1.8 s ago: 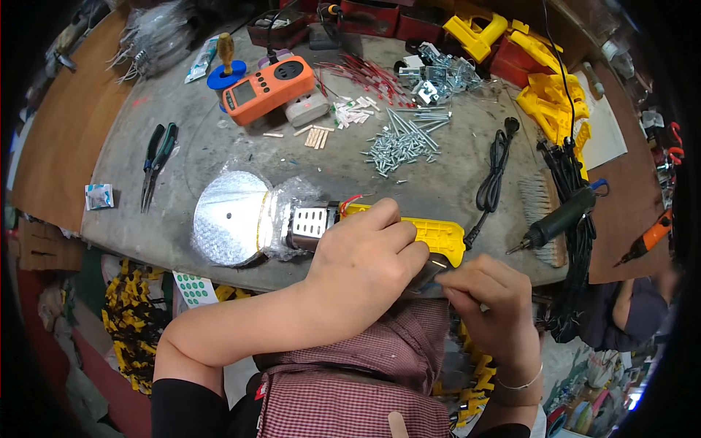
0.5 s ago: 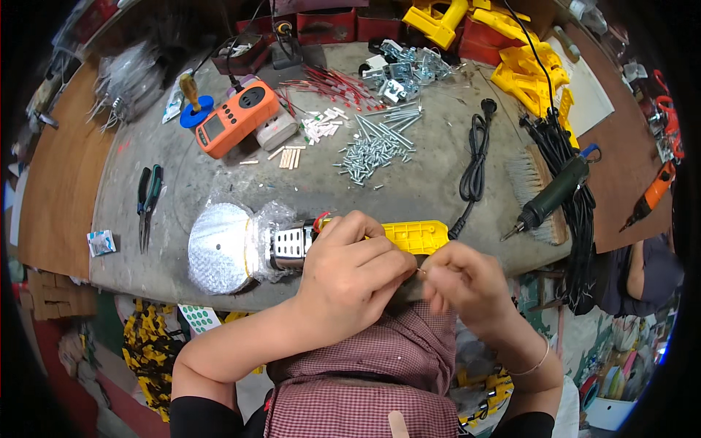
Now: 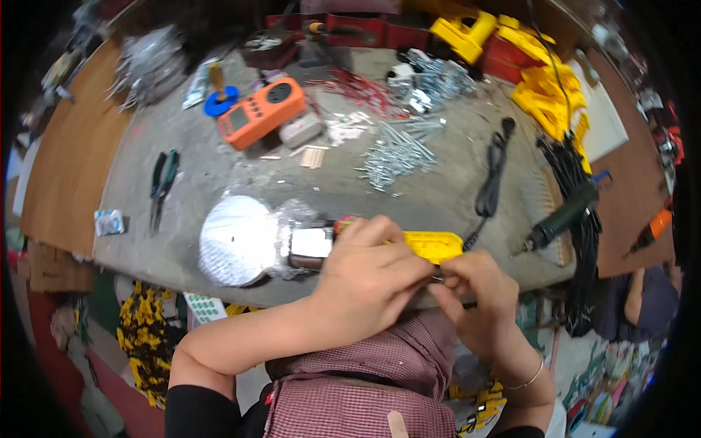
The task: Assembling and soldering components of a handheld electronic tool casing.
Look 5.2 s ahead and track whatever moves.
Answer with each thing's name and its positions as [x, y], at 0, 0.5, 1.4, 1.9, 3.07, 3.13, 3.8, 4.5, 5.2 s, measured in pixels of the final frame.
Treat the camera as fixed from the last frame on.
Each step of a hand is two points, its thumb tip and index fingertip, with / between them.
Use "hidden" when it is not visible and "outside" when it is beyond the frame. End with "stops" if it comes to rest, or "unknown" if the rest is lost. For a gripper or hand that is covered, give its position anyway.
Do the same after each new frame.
black and orange soldering iron: [326, 27] [326, 27] [326, 27] [326, 27] [507, 176] [498, 173] [489, 159] [490, 157] [562, 223]
strand of solder wire: hidden hidden [161, 150] [82, 153] [195, 191] [194, 193] [213, 194] [192, 191] hidden
left hand: [417, 282]/[426, 270] [243, 228]/[243, 209] [159, 182]/[160, 169] [32, 213]/[37, 188] [307, 223]/[323, 207] [309, 223]/[326, 207] [319, 218]/[341, 198] [304, 219]/[313, 204] [396, 281]/[401, 272]
right hand: [437, 282]/[443, 274] [482, 257]/[481, 264] [228, 99]/[221, 72] [226, 69]/[220, 59] [550, 131]/[537, 131] [544, 138]/[532, 135] [523, 113]/[526, 118] [517, 113]/[521, 119] [599, 165]/[582, 179]

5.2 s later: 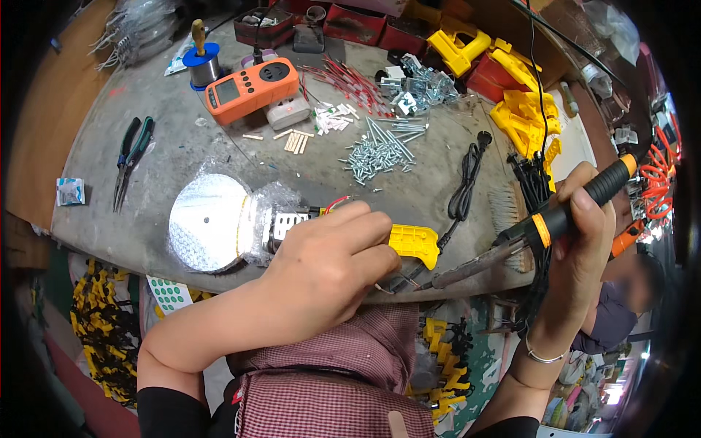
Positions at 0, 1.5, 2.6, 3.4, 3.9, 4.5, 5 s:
yellow tool casing with round metal heating plate: [296, 227] [296, 227] [296, 227] [296, 227] [325, 234] [323, 231] [333, 228]
black and orange soldering iron: [542, 228] [543, 227] [486, 227] [514, 176] [342, 20] [323, 27] [323, 27]
strand of solder wire: hidden [190, 184] [194, 180] hidden hidden hidden [169, 211]
left hand: [380, 273]/[388, 264] [314, 272]/[324, 260] [332, 263]/[336, 253] [308, 265]/[313, 233] [340, 274]/[349, 260] [338, 271]/[346, 258] [341, 259]/[348, 249]
right hand: [579, 183]/[560, 193] [571, 187]/[558, 197] [518, 200]/[507, 201] [540, 158]/[529, 163] [334, 32]/[334, 13] [390, 300]/[389, 282] [386, 265]/[393, 264]

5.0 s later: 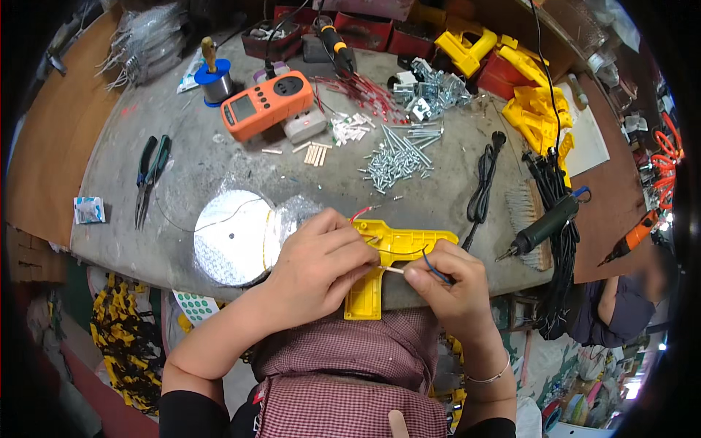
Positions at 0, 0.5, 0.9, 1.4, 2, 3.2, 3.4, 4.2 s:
yellow tool casing with round metal heating plate: [356, 241] [336, 231] [312, 231] [312, 231] [352, 256] [352, 266] [355, 261] [348, 248]
black power cord with plug: [480, 199] [477, 199] [481, 168] stops
white ice cream on a wooden stick: [399, 425] [399, 425] [390, 381] hidden hidden hidden hidden hidden
small white insulating sleeve: hidden hidden hidden [359, 139] [397, 224] [381, 222] [372, 228] hidden
left hand: [365, 269]/[371, 260] [358, 287]/[370, 261] [360, 358]/[394, 345] [377, 385]/[400, 374] [361, 238]/[360, 217] [368, 236]/[366, 223] [361, 241]/[358, 211] [364, 247]/[360, 237]
right hand: [408, 274]/[415, 272] [402, 302]/[400, 281] [447, 233]/[446, 215] [366, 143]/[367, 137] [403, 223]/[405, 219] [389, 221]/[390, 215] [383, 227]/[382, 218] [368, 146]/[369, 139]

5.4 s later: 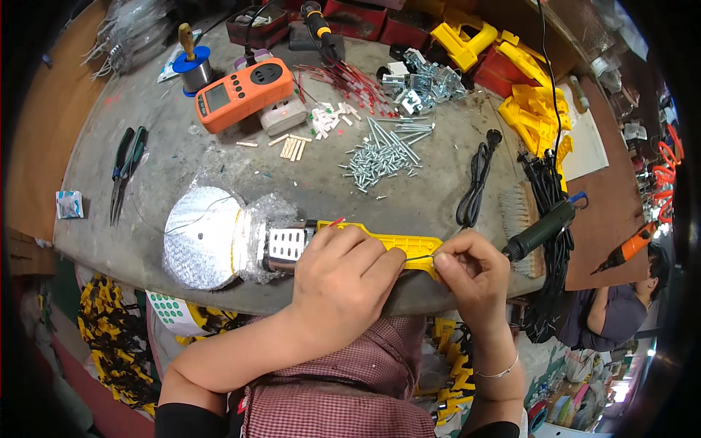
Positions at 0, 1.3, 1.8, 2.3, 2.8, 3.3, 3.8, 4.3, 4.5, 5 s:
yellow tool casing with round metal heating plate: [296, 244] [302, 244] [300, 250] [332, 244] [303, 238] stops
black power cord with plug: [471, 203] [477, 198] [478, 200] [492, 211] [500, 182] [490, 200] stops
white ice cream on a wooden stick: hidden hidden hidden hidden hidden hidden [383, 339] [339, 164] [340, 165] [397, 404]
small white insulating sleeve: [434, 256] [398, 273] [389, 248] [379, 223] stops
thin metal rod: hidden hidden hidden hidden hidden hidden [478, 94] [488, 97] [492, 95] [511, 102]
left hand: [389, 267]/[394, 258] [386, 279]/[394, 262] [375, 290]/[383, 269] [338, 261]/[342, 252] [424, 404]/[458, 404] [392, 376]/[412, 372] [364, 298]/[386, 290] [312, 219]/[311, 223] [312, 221]/[312, 225] [355, 368]/[378, 354]
right hand: [439, 260]/[443, 256] [410, 273]/[412, 264] [417, 292]/[428, 276] [468, 275]/[466, 254] [475, 230]/[478, 211] [486, 89]/[480, 80] [479, 83]/[476, 79] [486, 73]/[490, 79] [505, 68]/[502, 68] [542, 103]/[529, 106]

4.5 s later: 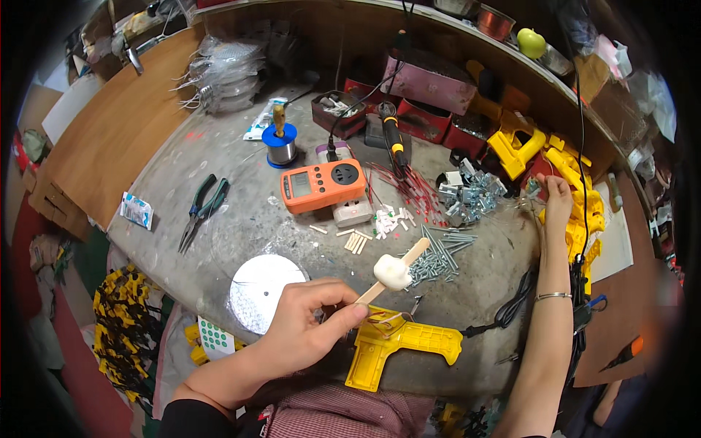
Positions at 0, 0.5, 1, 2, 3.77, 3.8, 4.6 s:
yellow tool casing with round metal heating plate: [356, 328] [356, 328] [356, 328] [357, 325] [345, 320] [345, 320] [348, 324]
white ice cream on a wooden stick: [392, 273] outside hidden hidden hidden hidden hidden
thin metal rod: [535, 203] [542, 225] [461, 344] [410, 361] [385, 353] stops
left hand: [363, 310]/[361, 311] [366, 416]/[385, 410] outside [335, 352]/[362, 293] [326, 348]/[343, 298] [326, 349]/[343, 298] [327, 351]/[347, 302]
right hand: [549, 176]/[546, 176] [567, 225]/[556, 228] [489, 355]/[481, 358] [435, 400]/[433, 370] [423, 384]/[403, 360] [424, 386]/[402, 362] [425, 387]/[414, 365]

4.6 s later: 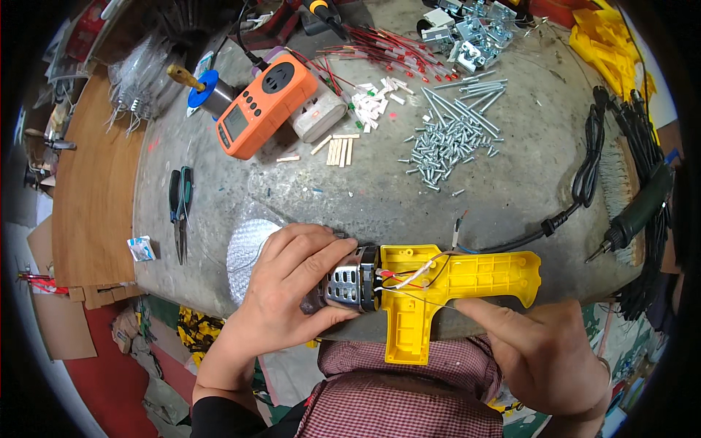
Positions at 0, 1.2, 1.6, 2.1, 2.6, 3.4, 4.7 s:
right hand: [496, 332]/[474, 305] [492, 320]/[463, 301] [497, 315]/[466, 299] [496, 334]/[467, 314] [493, 316]/[464, 298] [486, 319]/[460, 300] [494, 317]/[462, 304]

